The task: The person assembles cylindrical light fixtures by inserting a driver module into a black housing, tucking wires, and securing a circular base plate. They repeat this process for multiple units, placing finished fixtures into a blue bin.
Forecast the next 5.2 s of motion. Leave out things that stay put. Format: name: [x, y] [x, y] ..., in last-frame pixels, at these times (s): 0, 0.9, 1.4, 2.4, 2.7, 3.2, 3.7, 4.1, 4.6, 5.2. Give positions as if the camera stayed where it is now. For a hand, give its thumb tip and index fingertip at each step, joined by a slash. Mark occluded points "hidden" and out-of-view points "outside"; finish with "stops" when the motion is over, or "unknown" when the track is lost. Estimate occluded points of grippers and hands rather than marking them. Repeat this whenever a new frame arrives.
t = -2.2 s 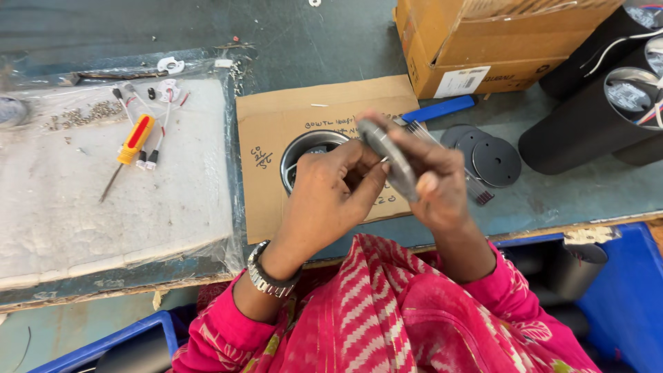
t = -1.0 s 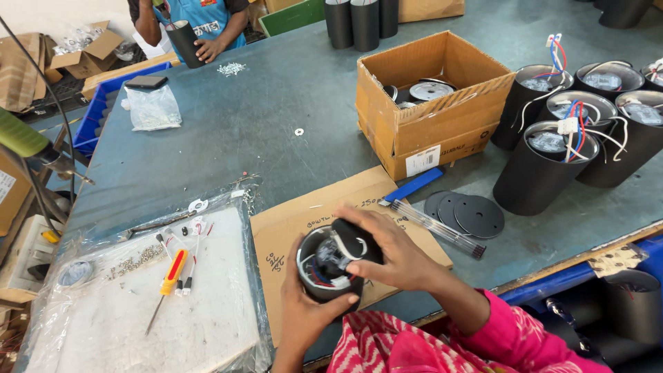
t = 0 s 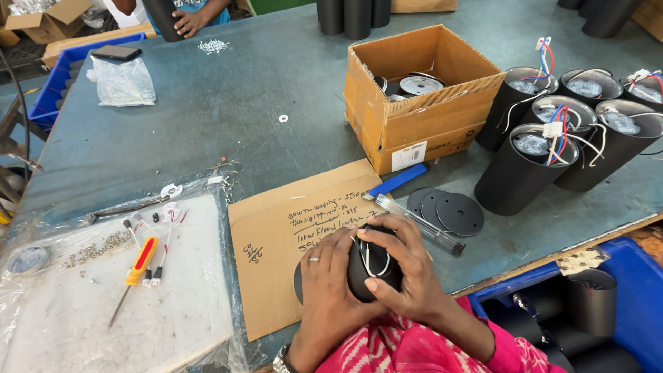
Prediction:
black cylindrical housing: [352, 271] [340, 235] [344, 236] [337, 246] [331, 259] [352, 226] [345, 230] [343, 235] [348, 244] [346, 267]
round black base plate: [377, 261] [363, 225] [368, 226] [363, 232] [369, 250] [384, 216] [378, 220] [377, 223] [387, 228] [385, 260]
left hand: [386, 292]/[352, 230] [366, 259]/[341, 198] [369, 259]/[346, 199] [369, 262]/[336, 211] [367, 295]/[324, 230] [375, 257]/[359, 179] [369, 261]/[349, 186] [368, 266]/[348, 190] [387, 278]/[347, 219] [372, 299]/[346, 224]
right hand: [369, 284]/[366, 234] [360, 252]/[351, 201] [360, 247]/[358, 201] [350, 246]/[352, 204] [357, 276]/[351, 226] [374, 241]/[365, 193] [367, 241]/[361, 196] [366, 248]/[358, 203] [378, 254]/[367, 208] [380, 292]/[364, 238]

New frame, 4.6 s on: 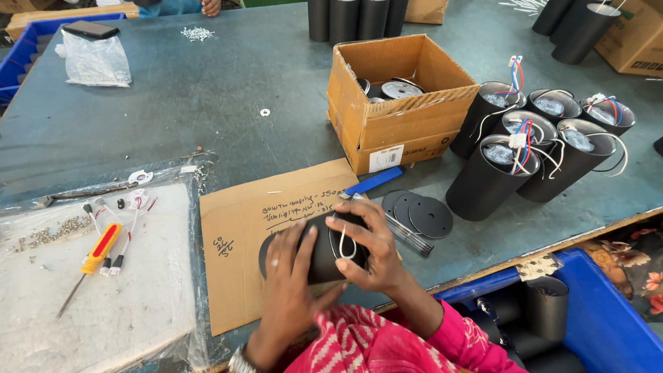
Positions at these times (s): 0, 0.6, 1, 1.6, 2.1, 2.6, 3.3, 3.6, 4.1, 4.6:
black cylindrical housing: [314, 252] [310, 272] [303, 278] [303, 282] [325, 193] [313, 207] [319, 201] stops
round black base plate: [349, 240] [344, 269] [333, 272] [342, 270] [356, 180] [339, 189] [350, 179] stops
left hand: [346, 285]/[314, 229] [331, 303]/[313, 233] [325, 302]/[299, 241] [317, 320]/[297, 245] [332, 225]/[316, 160] [331, 235]/[294, 182] [331, 232]/[298, 179] [334, 227]/[302, 172] [332, 227]/[298, 173] [338, 231]/[299, 177]
right hand: [338, 263]/[333, 220] [337, 297]/[328, 248] [327, 301]/[317, 254] [337, 300]/[323, 253] [348, 195]/[338, 158] [334, 210]/[322, 170] [348, 203]/[332, 165] [353, 200]/[336, 164] [348, 201]/[332, 166] [349, 199]/[339, 163]

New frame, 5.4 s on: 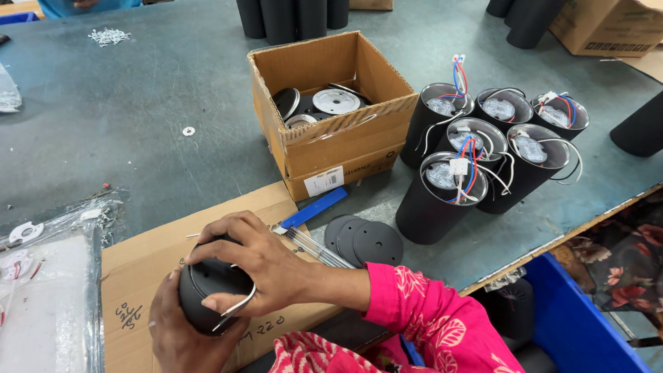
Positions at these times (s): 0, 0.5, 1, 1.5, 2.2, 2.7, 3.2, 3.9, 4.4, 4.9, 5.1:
black cylindrical housing: [197, 298] [188, 356] [175, 306] [175, 300] [182, 328] [200, 239] [169, 278] outside [138, 369] [157, 368] [164, 361]
round black base plate: [221, 278] [205, 342] [205, 296] [200, 286] [204, 300] [210, 243] [192, 267] outside [179, 351] [219, 341] [228, 331]
left hand: [245, 313]/[175, 277] [227, 370]/[171, 299] [216, 330]/[182, 250] [224, 326]/[168, 261] [177, 332]/[160, 311] unknown
right hand: [211, 307]/[200, 260] outside/[167, 356] [213, 333]/[171, 309] [200, 326]/[164, 297] [206, 340]/[171, 310] [212, 269]/[201, 259] [180, 297]/[168, 265] outside [161, 367]/[163, 320] [206, 335]/[208, 302] [213, 322]/[218, 288]

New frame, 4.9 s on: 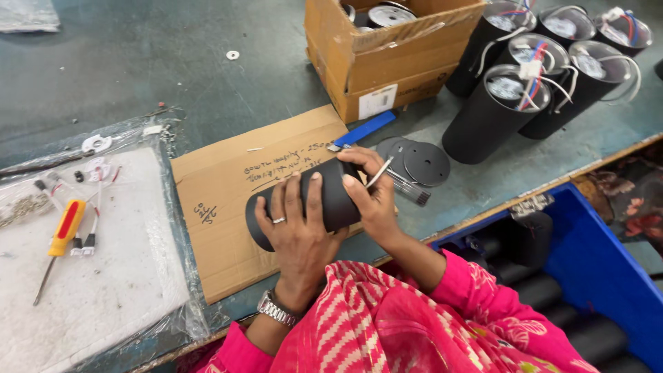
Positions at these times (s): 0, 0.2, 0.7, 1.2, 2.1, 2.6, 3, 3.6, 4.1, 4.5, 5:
black cylindrical housing: [307, 205] [310, 202] [282, 195] [287, 183] [320, 209] [302, 207] [307, 193] [305, 203] [295, 193] [305, 200] [290, 196]
round black base plate: [354, 186] [354, 184] [315, 190] [315, 171] [372, 199] [332, 209] [340, 187] [354, 197] [326, 181] [354, 188] [310, 195]
left hand: [340, 219]/[316, 177] [336, 220]/[311, 171] [295, 233]/[293, 152] [310, 214]/[282, 142] [357, 228]/[347, 180] [315, 242]/[321, 173] [329, 223]/[313, 158] [335, 237]/[324, 177] [319, 220]/[299, 156] [350, 218]/[321, 169] [309, 229]/[307, 156]
right hand: [346, 180]/[342, 159] [349, 172]/[341, 155] [315, 227]/[292, 178] [311, 194]/[295, 149] [375, 177]/[361, 168] [344, 252]/[316, 214] [345, 202]/[328, 153] [353, 201]/[347, 166] [322, 198]/[297, 158] [352, 158]/[336, 149] [322, 221]/[291, 206]

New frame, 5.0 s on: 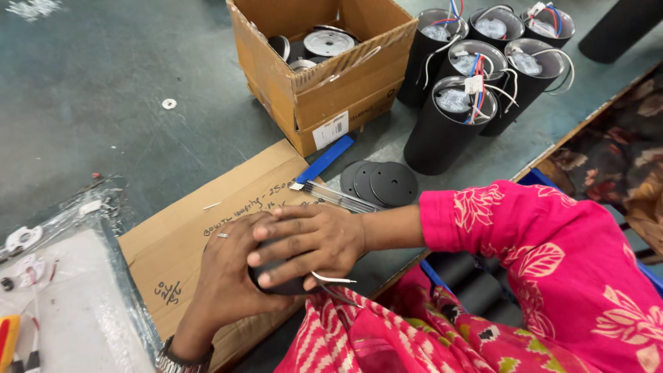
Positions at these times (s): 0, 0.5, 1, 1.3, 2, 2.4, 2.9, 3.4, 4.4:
black cylindrical housing: [264, 267] [250, 257] [247, 270] [258, 261] [276, 241] [266, 238] [272, 224] [278, 218] [305, 250]
round black base plate: [287, 261] [275, 255] [267, 258] [282, 249] [306, 223] [295, 219] [304, 200] [311, 193] [337, 242]
clear plastic blade case: [342, 199] [342, 199] [342, 199] [342, 199] [340, 202] [367, 181] [318, 167] [301, 170] [340, 230]
left hand: [293, 295]/[275, 218] [284, 293]/[262, 217] [286, 287]/[244, 225] [298, 275]/[243, 223] [310, 268]/[258, 209] [302, 266]/[249, 203] [299, 248]/[265, 182] [303, 239]/[274, 177] [335, 271]/[299, 225]
right hand: [305, 287]/[268, 278] [306, 298]/[261, 292] [278, 280]/[235, 272] [286, 256]/[249, 228] [352, 212]/[351, 194] [368, 173]/[357, 158] [320, 171]/[307, 157] [312, 188]/[303, 180] [330, 224]/[330, 189]

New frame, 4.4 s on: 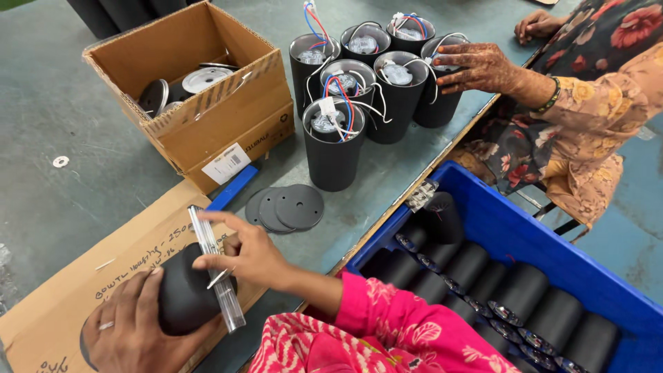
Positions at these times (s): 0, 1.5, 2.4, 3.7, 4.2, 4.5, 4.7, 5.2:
black cylindrical housing: [171, 298] [79, 359] hidden hidden hidden hidden hidden hidden
round black base plate: [212, 282] [90, 326] hidden hidden hidden hidden hidden hidden
clear plastic blade case: [217, 268] hidden hidden hidden [188, 279] stops
left hand: [216, 312]/[157, 274] [141, 352]/[9, 350] unknown
right hand: [204, 265]/[207, 227] [126, 318]/[138, 276] [87, 356]/[36, 340] outside [337, 302]/[329, 291] [433, 218]/[411, 215] [442, 237]/[410, 198] [480, 184]/[434, 177]

